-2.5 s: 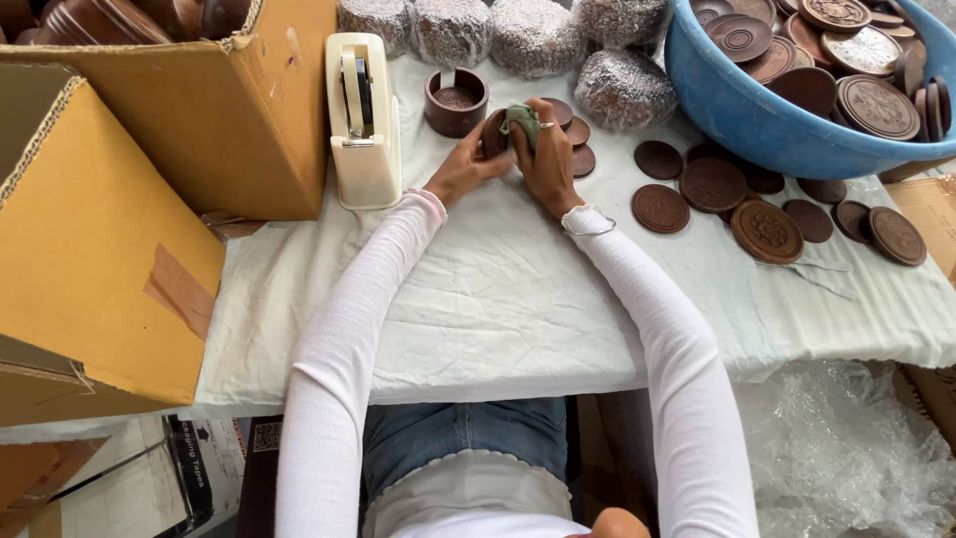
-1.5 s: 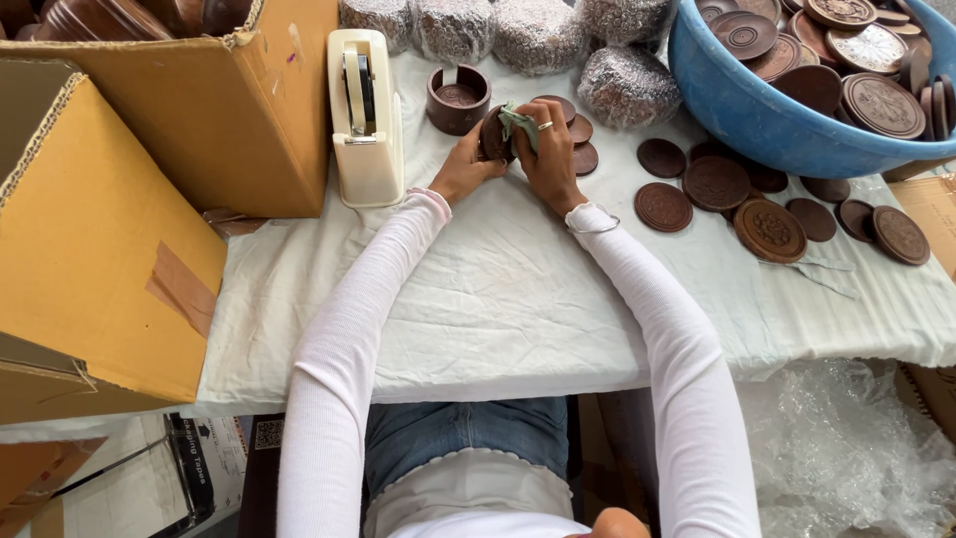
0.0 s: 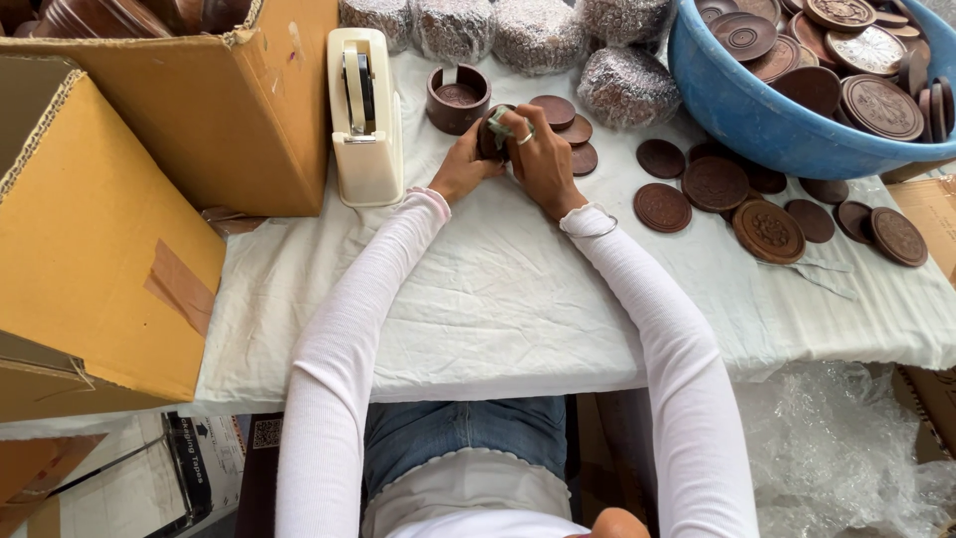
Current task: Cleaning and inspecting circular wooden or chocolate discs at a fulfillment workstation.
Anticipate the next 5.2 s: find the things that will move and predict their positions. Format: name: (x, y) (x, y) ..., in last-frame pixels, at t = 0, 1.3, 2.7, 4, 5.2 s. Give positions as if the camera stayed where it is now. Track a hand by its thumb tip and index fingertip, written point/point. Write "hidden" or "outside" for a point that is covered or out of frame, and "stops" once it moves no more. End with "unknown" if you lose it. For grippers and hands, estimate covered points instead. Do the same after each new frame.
green cleaning cloth: (499, 121) (518, 122) (496, 144) (491, 144) (506, 126)
left hand: (502, 169)/(502, 117) (478, 117)/(489, 104) (475, 121)/(490, 115) (474, 115)/(487, 104) (465, 111)/(478, 100)
right hand: (508, 135)/(506, 115) (515, 126)/(520, 105) (496, 153)/(493, 125) (498, 159)/(491, 136) (505, 135)/(511, 114)

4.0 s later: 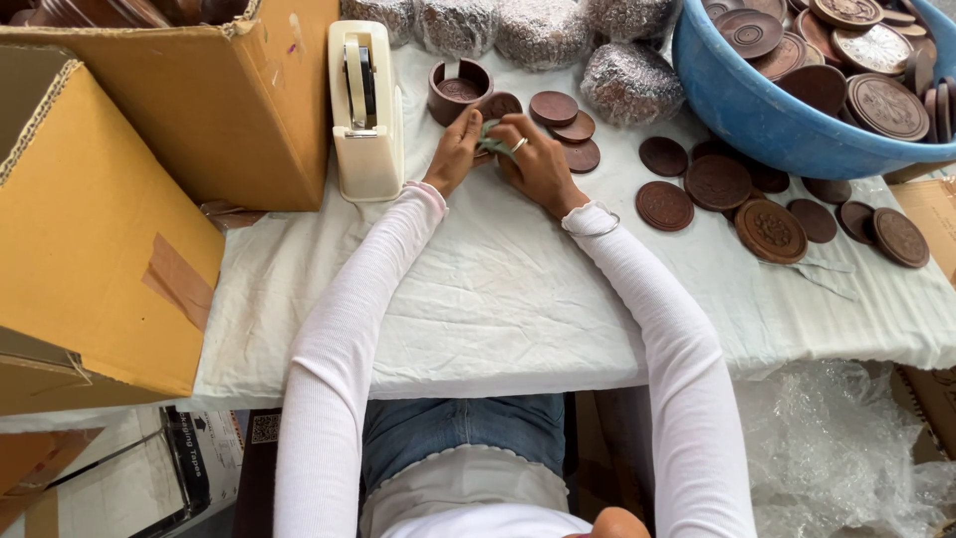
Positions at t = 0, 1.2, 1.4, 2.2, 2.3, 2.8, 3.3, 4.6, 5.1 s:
green cleaning cloth: (493, 140) (509, 122) (497, 147) (477, 162) stops
large carved wooden disc: (497, 117) (484, 116) (472, 103) (452, 83) (453, 82) (455, 83) (458, 89) (478, 97) (472, 78)
round wooden coaster holder: (459, 91) (459, 91) (459, 91) (459, 91) (459, 91) (459, 91) (459, 91) (487, 112) (486, 114)
left hand: (475, 110)/(489, 100) (467, 107)/(480, 96) (445, 96)/(463, 94) (449, 86)/(431, 63) (447, 89)/(432, 65) (449, 98)/(434, 71) (451, 86)/(443, 73) (457, 95)/(468, 83) (462, 74)/(451, 64)
right hand: (500, 155)/(493, 132) (507, 131)/(514, 109) (492, 156)/(494, 132) (478, 174)/(476, 146) stops

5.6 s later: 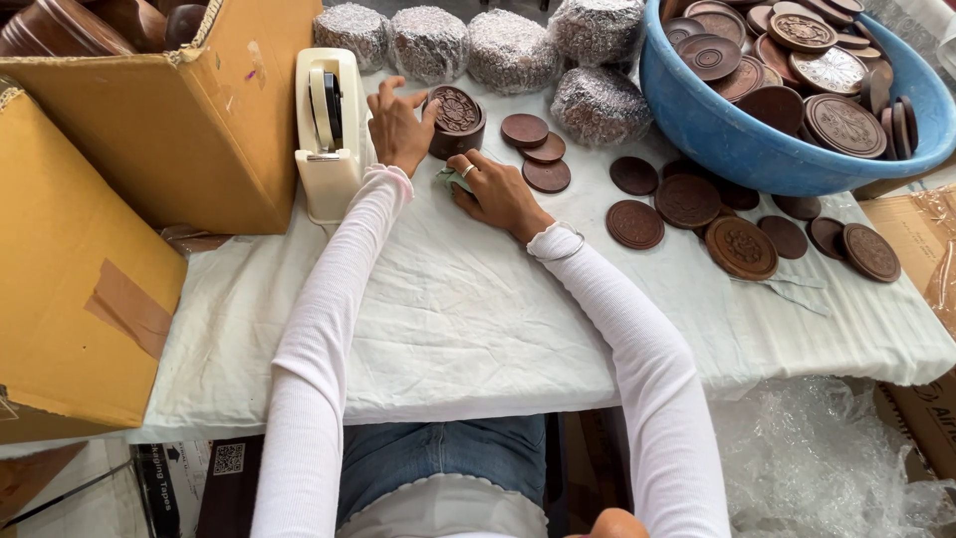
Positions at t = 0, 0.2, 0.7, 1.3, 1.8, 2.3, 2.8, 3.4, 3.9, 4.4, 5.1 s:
left hand: (437, 107)/(424, 92) (454, 110)/(439, 61) (444, 113)/(458, 89) (443, 111)/(451, 101) (445, 89)/(441, 76) (428, 134)/(488, 77) (438, 100)/(481, 73) (436, 138)/(469, 85) (453, 135)/(466, 68) (458, 135)/(462, 82) (461, 133)/(463, 94)

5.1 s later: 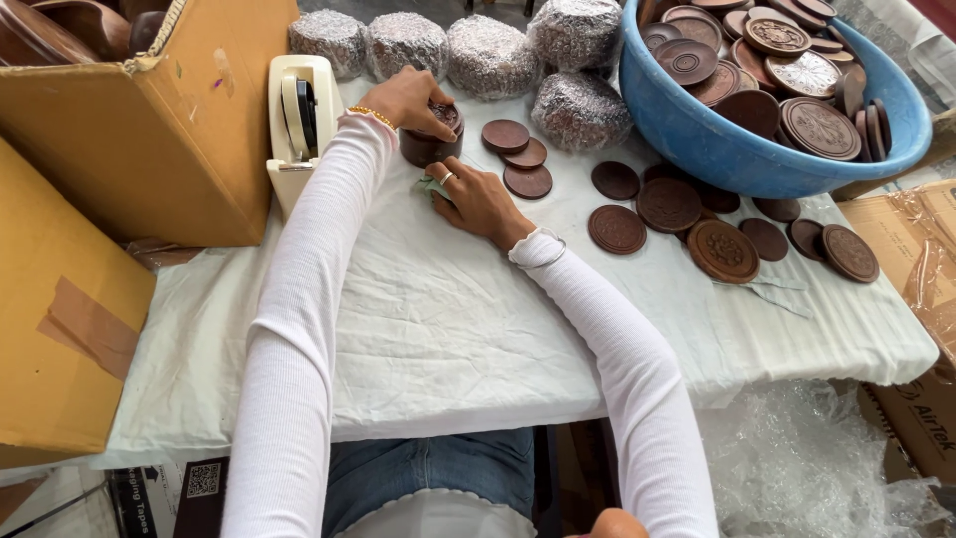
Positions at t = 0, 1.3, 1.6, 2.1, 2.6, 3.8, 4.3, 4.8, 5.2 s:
green cleaning cloth: (429, 185) (422, 214) (389, 246) hidden hidden hidden (386, 234) stops
large carved wooden disc: (439, 118) (486, 165) (454, 177) (400, 196) stops
small dark wooden disc: (505, 136) (505, 136) (505, 136) (505, 136) (512, 134) (515, 154) (438, 113) (441, 107) (452, 89)
left hand: (447, 141)/(449, 102) (507, 185)/(485, 158) (453, 208)/(438, 186) (482, 157)/(469, 137) (493, 133)/(489, 130) (517, 186)/(515, 142) (443, 151)/(440, 79) (449, 145)/(441, 70) (469, 118)/(450, 64)
right hand: (433, 198)/(430, 171) (425, 229)/(421, 213) (396, 252)/(380, 227) (395, 249)/(380, 226) (399, 255)/(388, 220) (394, 248)/(385, 226) (397, 248)/(381, 217) stops

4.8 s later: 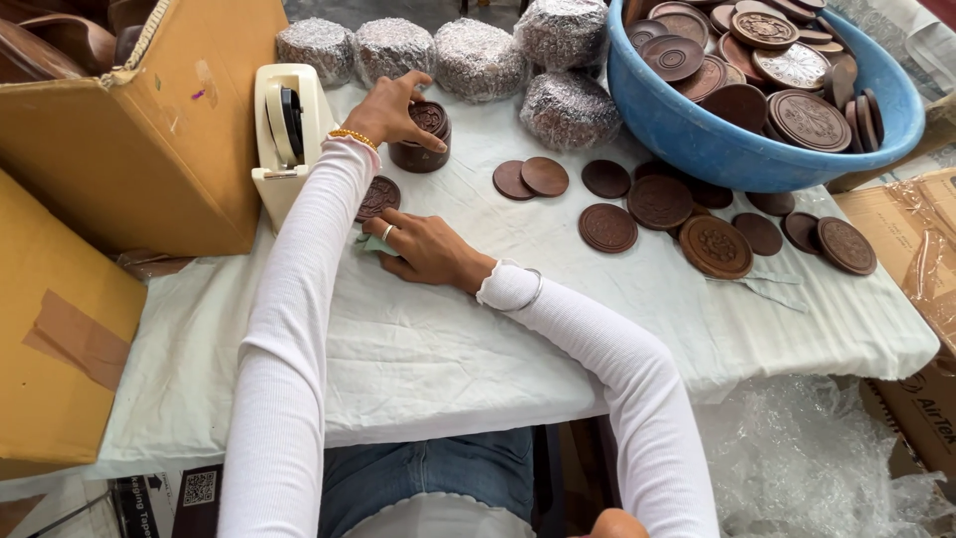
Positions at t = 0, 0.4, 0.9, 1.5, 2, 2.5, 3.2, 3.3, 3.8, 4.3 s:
green cleaning cloth: (375, 245) (372, 247) (479, 151) (501, 142) (483, 162) (480, 165) (476, 169) (476, 168) (477, 170) (486, 159)
small dark wooden disc: (426, 117) (435, 98) (451, 133) (471, 176) (401, 196) (396, 199) (398, 200) (399, 200) (398, 199) (406, 188)
left hand: (438, 154)/(428, 79) (457, 126)/(436, 73) (467, 99)/(499, 130) (474, 182)/(470, 133) (406, 249)/(395, 176) (384, 184)/(383, 181) (385, 207)/(384, 185) (392, 237)/(381, 192) (395, 238)/(388, 188) (387, 224)/(398, 169)
right hand: (385, 260)/(369, 229) (383, 263)/(365, 230) (480, 158)/(473, 139) (496, 145)/(508, 125) (481, 170)/(489, 147) (479, 173)/(484, 149) (479, 176)/(482, 152) (479, 177)/(482, 153) (478, 177)/(481, 155) (485, 164)/(491, 143)

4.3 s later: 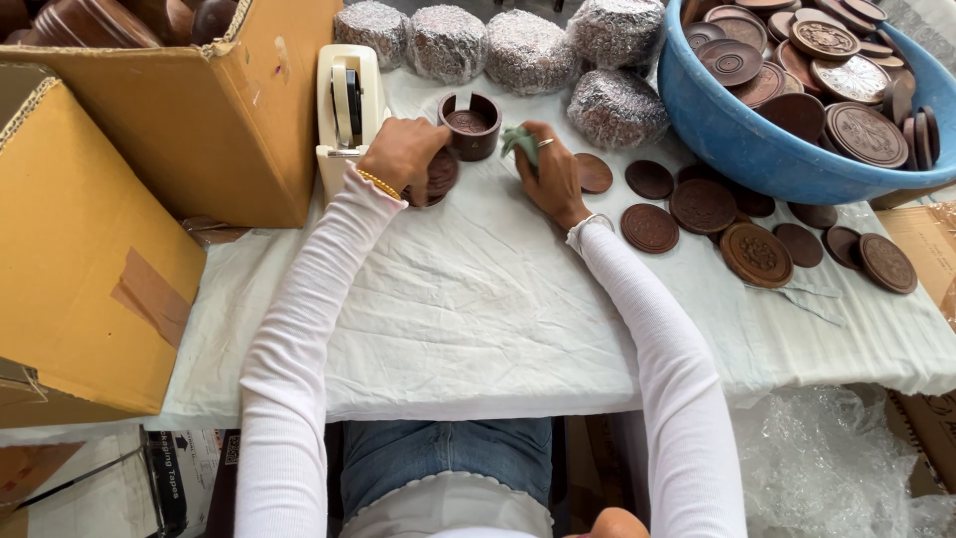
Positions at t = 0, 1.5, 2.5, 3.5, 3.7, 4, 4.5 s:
green cleaning cloth: (518, 142) (514, 144) (514, 150) (487, 154) (478, 152) (485, 140) (483, 120)
small dark wooden disc: (438, 166) (495, 155) (494, 166) (475, 172) (471, 173) (466, 174) hidden
left hand: (414, 202)/(429, 148) (503, 171)/(499, 145) (502, 175)/(497, 143) (482, 188)/(482, 172) (473, 190)/(474, 174) (480, 179)/(478, 160) (483, 186)/(483, 172)
right hand: (517, 147)/(525, 126) (517, 150)/(515, 125) (521, 155)/(524, 123) (500, 172)/(476, 144) (491, 175)/(468, 158) (501, 147)/(483, 116) (496, 134)/(476, 112)

